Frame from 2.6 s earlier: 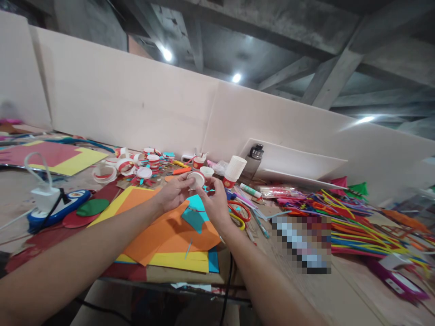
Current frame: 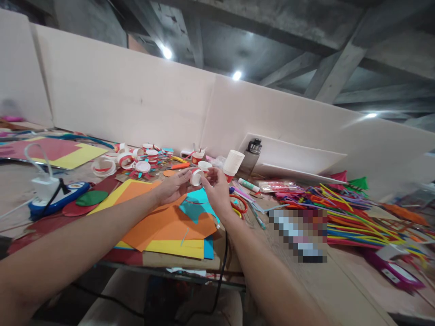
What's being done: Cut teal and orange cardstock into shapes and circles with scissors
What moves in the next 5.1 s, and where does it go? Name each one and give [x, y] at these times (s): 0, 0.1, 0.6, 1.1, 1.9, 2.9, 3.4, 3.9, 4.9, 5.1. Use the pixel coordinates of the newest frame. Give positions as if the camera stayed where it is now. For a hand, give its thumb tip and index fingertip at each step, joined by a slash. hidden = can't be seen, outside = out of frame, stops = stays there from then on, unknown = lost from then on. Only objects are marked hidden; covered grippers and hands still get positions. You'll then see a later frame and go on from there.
white paper cup base: [197, 178] [197, 176] [198, 177] [199, 177] [203, 177] [189, 165] [190, 168] [194, 175] [204, 188] [199, 177]
green-topped paper cup base: hidden hidden [190, 174] [190, 174] [189, 194] stops
yellow-handled scissors: [235, 210] [235, 210] [235, 210] [235, 210] [235, 210] [218, 197] [220, 187] [226, 184] [222, 180] [219, 184]
left hand: [192, 172]/[199, 171] [192, 172]/[198, 169] [191, 170]/[199, 168] [188, 169]/[197, 171] [196, 183]/[196, 176] [188, 165]/[190, 165] [191, 171]/[190, 165] [196, 176]/[194, 174] [205, 185]/[200, 185] [198, 176]/[192, 178]
right hand: [201, 177]/[207, 169] [197, 181]/[203, 167] [196, 185]/[202, 169] [200, 186]/[204, 169] [202, 183]/[208, 168] [228, 204]/[223, 189] [226, 195]/[224, 179] [215, 188]/[218, 178] [210, 183]/[213, 176] [210, 187]/[215, 177]

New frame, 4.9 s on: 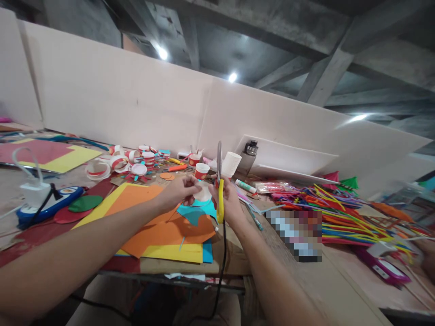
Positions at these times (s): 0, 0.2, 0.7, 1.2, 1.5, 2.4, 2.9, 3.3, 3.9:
white paper cup base: [202, 191] [196, 180] [191, 178] [191, 178] [189, 177] [187, 179] [188, 183] stops
yellow-handled scissors: [220, 183] [218, 187] [208, 190] stops
left hand: [203, 188]/[198, 187] [196, 179]/[190, 180] [193, 174]/[187, 175] [192, 176]/[185, 177] [191, 174]/[184, 176] [191, 176]/[186, 176] [194, 182]/[195, 178] [192, 182]/[193, 179] [188, 181]/[192, 181]
right hand: [208, 186]/[211, 179] [208, 189]/[212, 180] [205, 197]/[210, 183] [206, 197]/[210, 185] [207, 198]/[210, 186] [210, 199]/[210, 187] [210, 201]/[209, 187] stops

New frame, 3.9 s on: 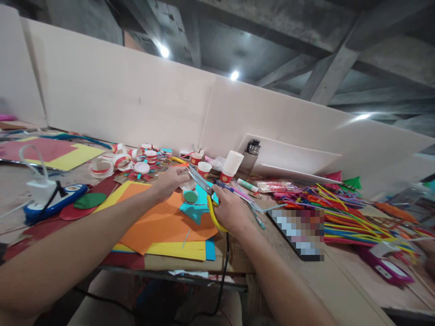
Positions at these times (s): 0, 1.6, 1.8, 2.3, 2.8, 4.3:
white paper cup base: [188, 181] [195, 180] [197, 181] [205, 186] [203, 196] [197, 203]
green-topped paper cup base: [190, 197] [190, 197] [190, 197] [190, 197] hidden [197, 189]
yellow-handled scissors: [210, 192] [216, 199] [218, 199] [220, 212] [220, 212] hidden
left hand: [191, 180]/[195, 180] [199, 181]/[197, 177] [200, 184]/[198, 176] [201, 184]/[202, 177] unknown
right hand: [214, 200]/[211, 189] [221, 205]/[223, 198] [218, 199]/[219, 193] [205, 194]/[205, 177] [200, 200]/[202, 191] [197, 196]/[197, 182]

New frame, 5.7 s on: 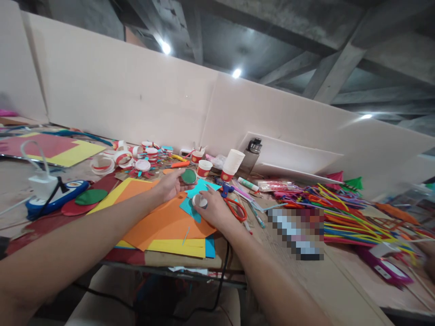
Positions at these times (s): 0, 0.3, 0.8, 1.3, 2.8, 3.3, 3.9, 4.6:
white paper cup base: [200, 201] [206, 185] [207, 186] [205, 185] [204, 181] [205, 188] [208, 185] [215, 182]
green-topped paper cup base: [189, 177] [194, 179] hidden hidden hidden [200, 188] [200, 185] [198, 193]
left hand: [187, 170]/[193, 172] [191, 173]/[198, 172] [199, 179]/[208, 174] [203, 183]/[210, 178] [204, 192]/[209, 176] [202, 194]/[210, 186] [200, 192]/[209, 182] [197, 193]/[202, 192]
right hand: [195, 205]/[198, 194] [203, 190]/[208, 178] [202, 190]/[208, 177] [202, 188]/[208, 179] [206, 187]/[205, 189] [203, 195]/[203, 179] [207, 192]/[208, 176] [218, 182]/[216, 174]

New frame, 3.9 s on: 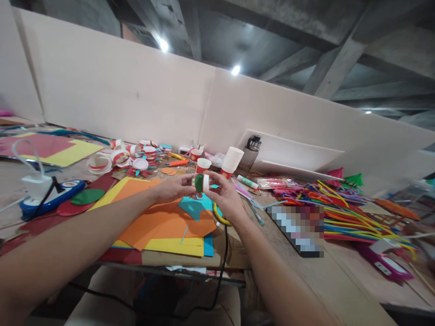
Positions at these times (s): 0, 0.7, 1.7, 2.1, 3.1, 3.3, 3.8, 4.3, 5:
white paper cup base: [206, 183] [213, 180] [199, 181] [192, 176] [188, 174] stops
green-topped paper cup base: [198, 183] [196, 191] [189, 199] stops
yellow-handled scissors: [217, 209] [217, 209] [217, 209] [216, 197] [204, 187] [204, 187] [204, 187] [206, 188] [208, 187]
left hand: [198, 190]/[207, 180] [196, 191]/[201, 190] [203, 183]/[200, 179] [195, 177]/[193, 174] [193, 176]/[189, 173] [194, 177]/[189, 173] [194, 177]/[190, 173] [193, 176]/[189, 172] [195, 178]/[191, 176]
right hand: [205, 191]/[206, 174] [216, 179]/[214, 172] [210, 183]/[207, 177] [223, 202]/[221, 195] [207, 197]/[207, 182] [206, 197]/[207, 182] [205, 197]/[208, 182] [207, 197]/[209, 184] [213, 197]/[211, 183]

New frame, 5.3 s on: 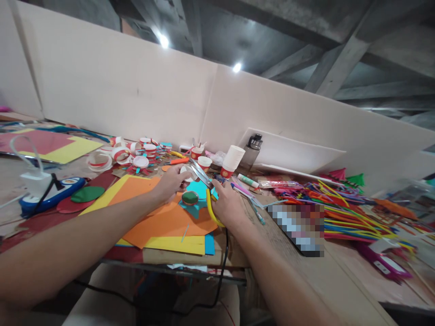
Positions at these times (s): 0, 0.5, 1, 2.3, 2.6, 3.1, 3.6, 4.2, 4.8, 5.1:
white paper cup base: [188, 173] [186, 174] [188, 176] [186, 178] [186, 178] [187, 179] [191, 179] [194, 178] [185, 183] [187, 187]
yellow-handled scissors: [209, 186] [210, 186] [209, 186] [209, 187] [209, 187] [209, 187] [217, 192] stops
left hand: [194, 176]/[191, 175] [194, 176]/[191, 177] [195, 178]/[192, 179] [195, 178]/[187, 180] [196, 179]/[190, 180] [197, 182]/[187, 184] [198, 182]/[197, 184] [194, 181]/[192, 184] [179, 178]/[183, 180] [185, 187]/[191, 183]
right hand: [213, 196]/[212, 183] [214, 195]/[211, 183] [215, 196]/[212, 185] [214, 195]/[211, 186] [213, 195]/[211, 182] [214, 195]/[211, 184] [220, 196]/[222, 191] [221, 196]/[224, 189] [216, 194]/[220, 186] [221, 199]/[222, 189]

